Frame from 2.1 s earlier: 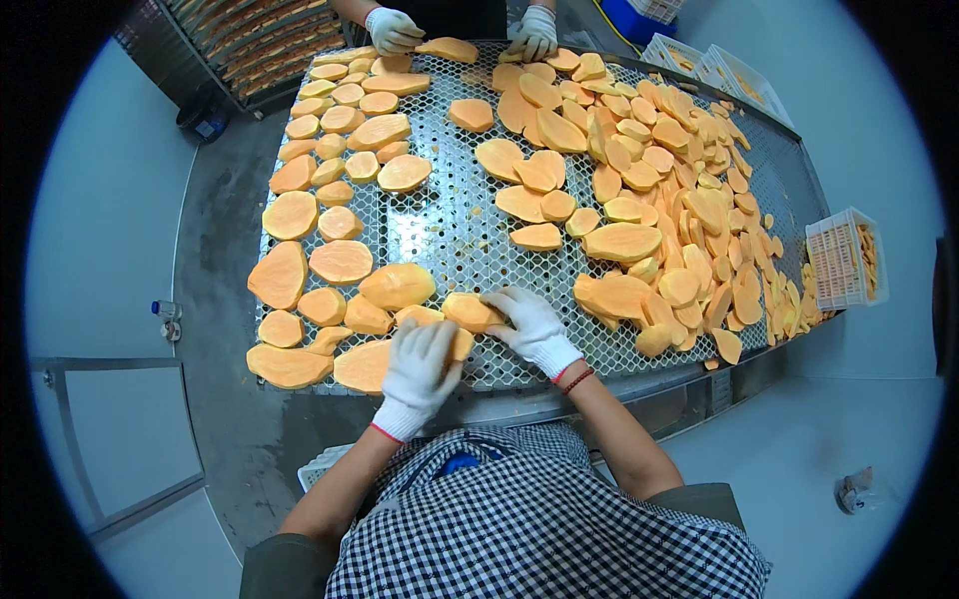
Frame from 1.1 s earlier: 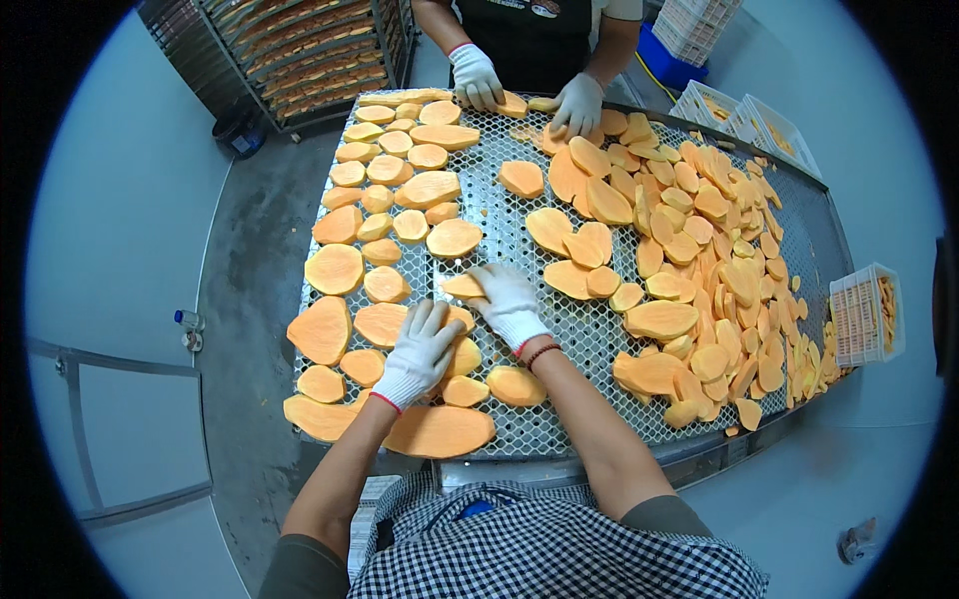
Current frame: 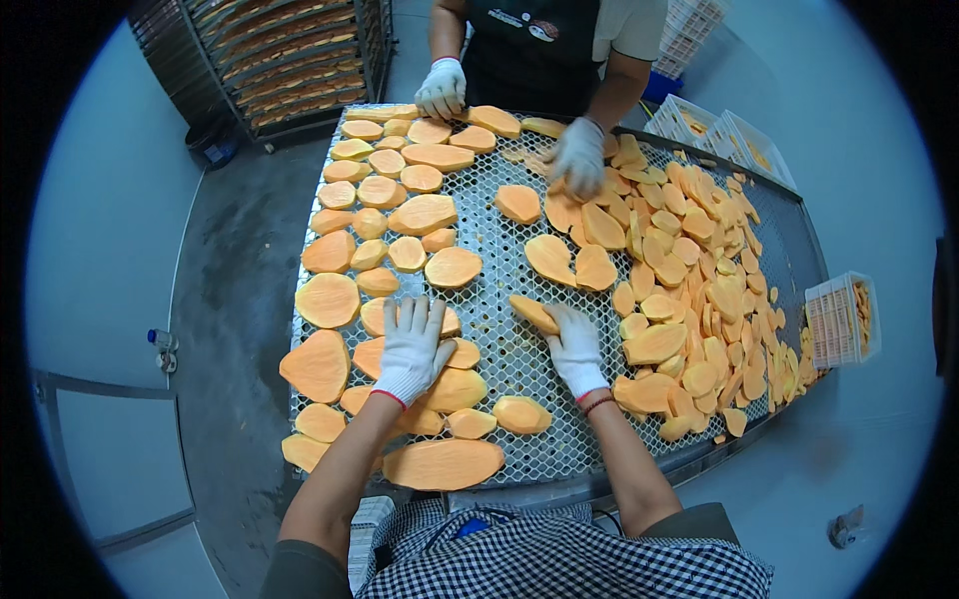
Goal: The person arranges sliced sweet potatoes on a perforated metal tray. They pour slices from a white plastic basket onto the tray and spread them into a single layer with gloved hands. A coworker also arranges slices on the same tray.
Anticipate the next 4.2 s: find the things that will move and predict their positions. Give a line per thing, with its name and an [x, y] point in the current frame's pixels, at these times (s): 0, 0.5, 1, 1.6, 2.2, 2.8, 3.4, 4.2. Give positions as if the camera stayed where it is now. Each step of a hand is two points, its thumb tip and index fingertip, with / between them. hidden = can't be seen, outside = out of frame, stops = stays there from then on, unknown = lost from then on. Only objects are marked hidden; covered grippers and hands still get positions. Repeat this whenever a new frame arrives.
tapered oval sweet potato slice: [532, 313] [506, 322] [512, 373] stops
pear-shaped sweet potato slice: [550, 259] [550, 259] [550, 259] [517, 324] [492, 331] stops
large curved sweet potato slice: [649, 394] [649, 394] [649, 394] hidden hidden hidden hidden [665, 364]
left hand: [451, 343]/[438, 303] [449, 344]/[437, 302] [448, 344]/[436, 302] [477, 371]/[467, 331] [491, 372]/[484, 342] [403, 314]/[388, 288] [401, 319]/[393, 290] [490, 444]/[488, 414]
right hand: [545, 336]/[549, 307] [521, 343]/[523, 304] [532, 366]/[524, 329] [533, 346]/[522, 315] [596, 288]/[608, 270] [419, 288]/[422, 255] [604, 368]/[619, 329] [673, 370]/[679, 350]

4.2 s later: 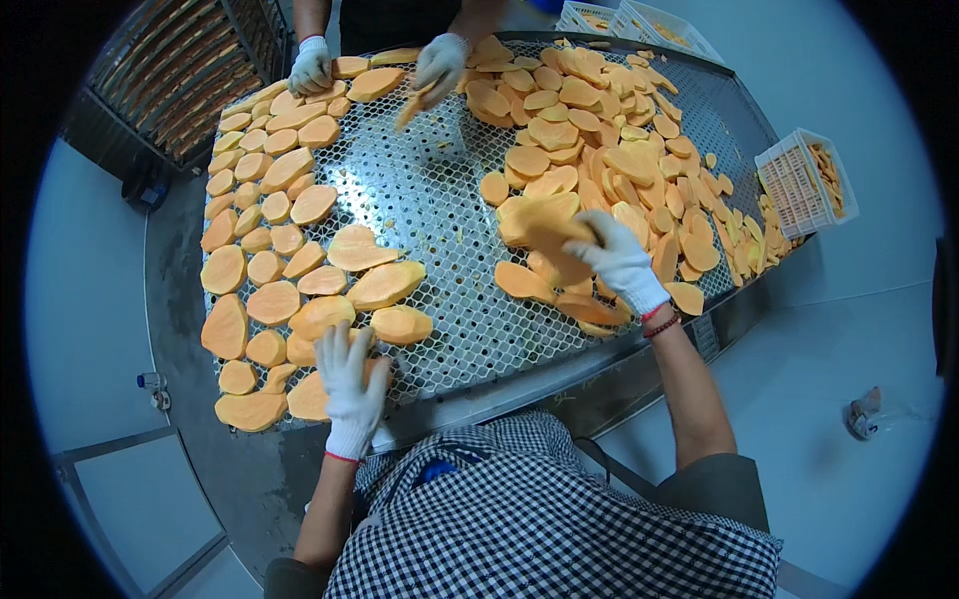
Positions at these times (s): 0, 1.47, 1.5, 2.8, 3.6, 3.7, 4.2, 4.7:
large curved sweet potato slice: [554, 240] [471, 349] [474, 348] [449, 355] stops
long oval sweet potato slice: [532, 217] [532, 217] [532, 217] [522, 215] [419, 237] [410, 239] [432, 227] [432, 227]
pointed sweet potato slice: [524, 282] [524, 282] [524, 282] [456, 271] stops
small angular sweet potato slice: hidden [570, 335] [557, 328] [453, 307] stops
small round sweet potato slice: [493, 189] [493, 189] [493, 189] [493, 189] [493, 189] [493, 189] [464, 195] [349, 211]
left hand: [381, 364]/[366, 331] [466, 383]/[454, 333] [465, 383]/[453, 334] [455, 322]/[436, 283] [466, 313]/[449, 275] [462, 309]/[448, 279] [388, 260]/[369, 232] [383, 269]/[362, 237]
right hand: [565, 244]/[573, 223] [575, 337]/[575, 318] [563, 330]/[561, 310] [519, 247]/[525, 197] [451, 262]/[439, 222] [443, 262]/[431, 225] [466, 212]/[464, 182] [362, 228]/[355, 205]

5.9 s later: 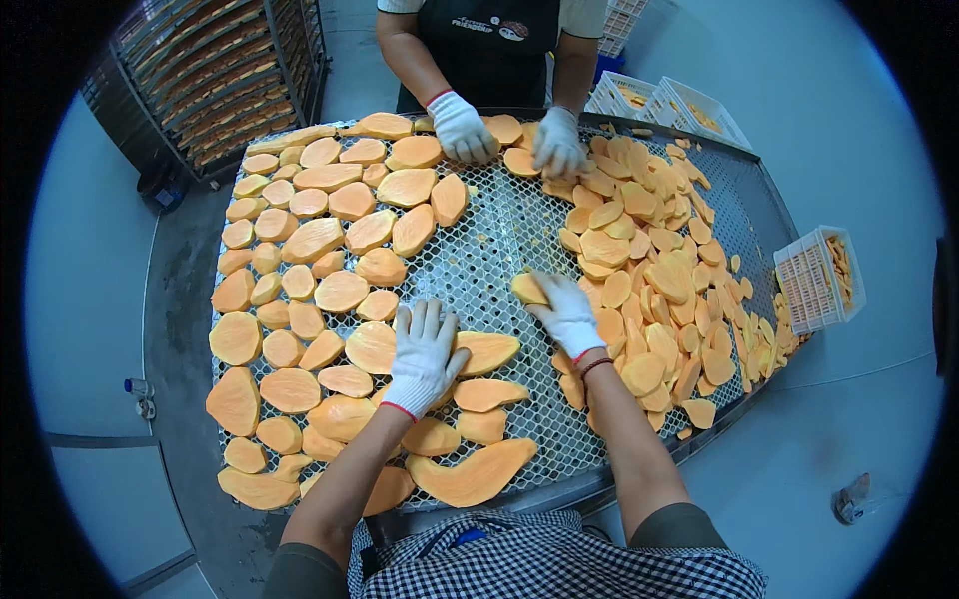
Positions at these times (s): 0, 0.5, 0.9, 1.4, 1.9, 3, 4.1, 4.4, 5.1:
small yellowish sweet potato slice: [529, 288] [436, 305] [446, 306] stops
broad orange sweet potato slice: hidden hidden [594, 329] [462, 261] [437, 274] stops
left hand: [464, 352]/[452, 316] [459, 342]/[449, 313] [465, 323]/[456, 283] [456, 362]/[447, 325] [454, 365]/[445, 329] [452, 339]/[437, 318] [388, 292]/[379, 283] [403, 304]/[389, 283] [474, 394]/[469, 368]
right hand: [528, 308]/[533, 272] [566, 327]/[594, 303] [617, 343]/[626, 316] [472, 280]/[471, 250] [550, 300]/[577, 273] [471, 332]/[459, 317] [425, 301]/[431, 284] [409, 313]/[414, 294] [556, 341]/[593, 307]

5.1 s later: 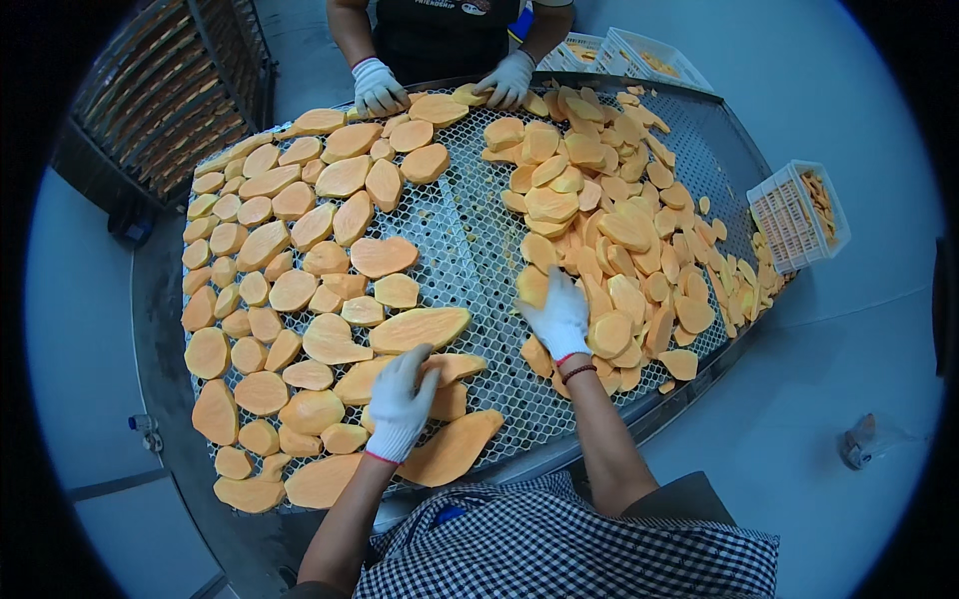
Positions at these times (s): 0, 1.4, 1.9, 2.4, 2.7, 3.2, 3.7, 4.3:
large oval sweet potato slice: hidden hidden [671, 286] [457, 456] [554, 421] [553, 417] [543, 421] [534, 416]
small wedge sweet potato slice: hidden [526, 357] [526, 357] [526, 357] [526, 357] [521, 363] [527, 384] [527, 384]
left hand: [432, 371]/[425, 346] [620, 337]/[628, 288] [660, 319]/[625, 283] [423, 460]/[418, 449] [559, 408]/[527, 403] [553, 424]/[517, 390] [515, 424]/[479, 398] [526, 453]/[501, 419]
right hand: [518, 307]/[553, 267] [615, 244]/[624, 209] [679, 288]/[665, 274] [543, 411]/[523, 389] [570, 352]/[558, 339] [505, 369]/[498, 335] [557, 433]/[543, 389] [545, 433]/[532, 398]

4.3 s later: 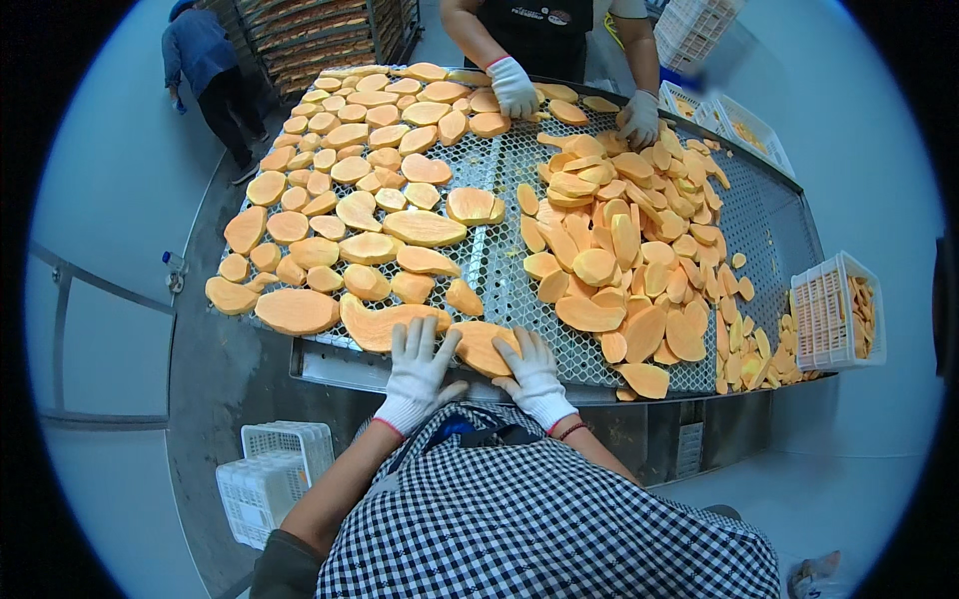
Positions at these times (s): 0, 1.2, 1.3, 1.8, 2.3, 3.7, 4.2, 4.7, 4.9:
large oval sweet potato slice: [484, 347] [502, 347] [504, 346] [480, 341] stops
left hand: [463, 384]/[453, 331] [495, 347]/[476, 295] [492, 346]/[473, 294] [474, 302]/[465, 259] [474, 296]/[470, 260] [478, 304]/[479, 271] [517, 352]/[506, 298] [539, 364]/[541, 312] [535, 360]/[540, 309]
right hand: [493, 384]/[494, 341] [501, 291]/[502, 272] [518, 282]/[521, 257] [509, 250]/[522, 225] [525, 291]/[526, 275] [549, 261]/[568, 230] [529, 306]/[535, 283] [583, 345]/[584, 312] [604, 312]/[615, 290]

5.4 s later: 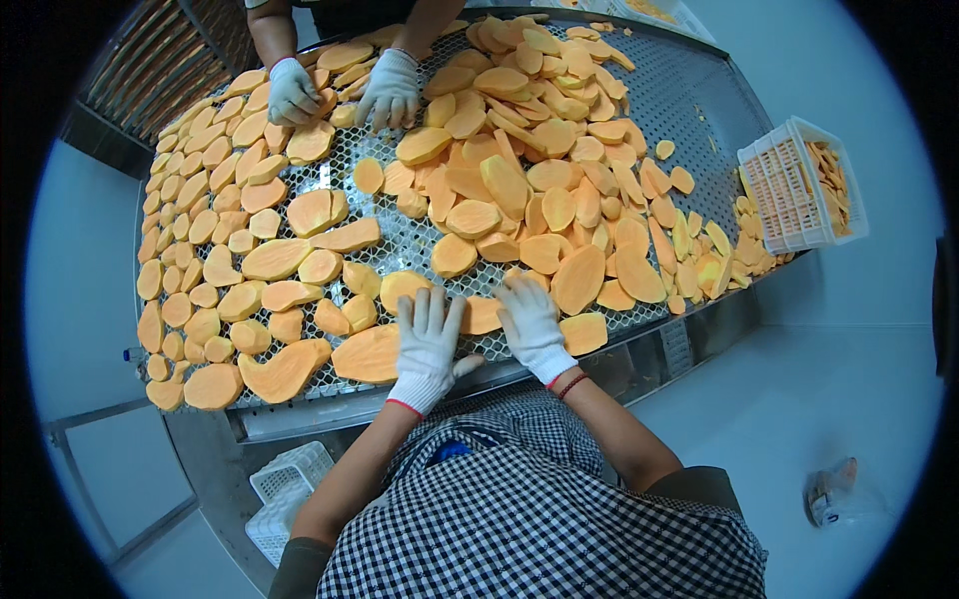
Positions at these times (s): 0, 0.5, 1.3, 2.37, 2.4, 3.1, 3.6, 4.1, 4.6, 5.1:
slim orange sweet potato slice: [479, 314] [484, 339] stops
large wide sweet potato slice: hidden hidden hidden [456, 205] [455, 205] [451, 204] [461, 241] [466, 280] stops
thick round sweet potato slice: [454, 255] [454, 255] [454, 255] [454, 255] [454, 255] [454, 255] [454, 255] [454, 255] [462, 227] [381, 248]
left hand: [479, 361]/[459, 298] [473, 360]/[467, 314] [488, 358]/[473, 310] [473, 348]/[452, 306] [473, 348]/[452, 306] [474, 345]/[453, 302] [472, 345]/[452, 303] [470, 345]/[439, 290] [470, 346]/[445, 293] [471, 350]/[447, 293]
right hand: [501, 316]/[494, 290] [574, 257]/[585, 226] [592, 229]/[613, 195] [478, 225]/[484, 181] [468, 239]/[473, 188] [473, 214]/[466, 214] [481, 268]/[473, 238] [485, 312]/[490, 269] [475, 243]/[491, 208] [400, 256]/[386, 237]

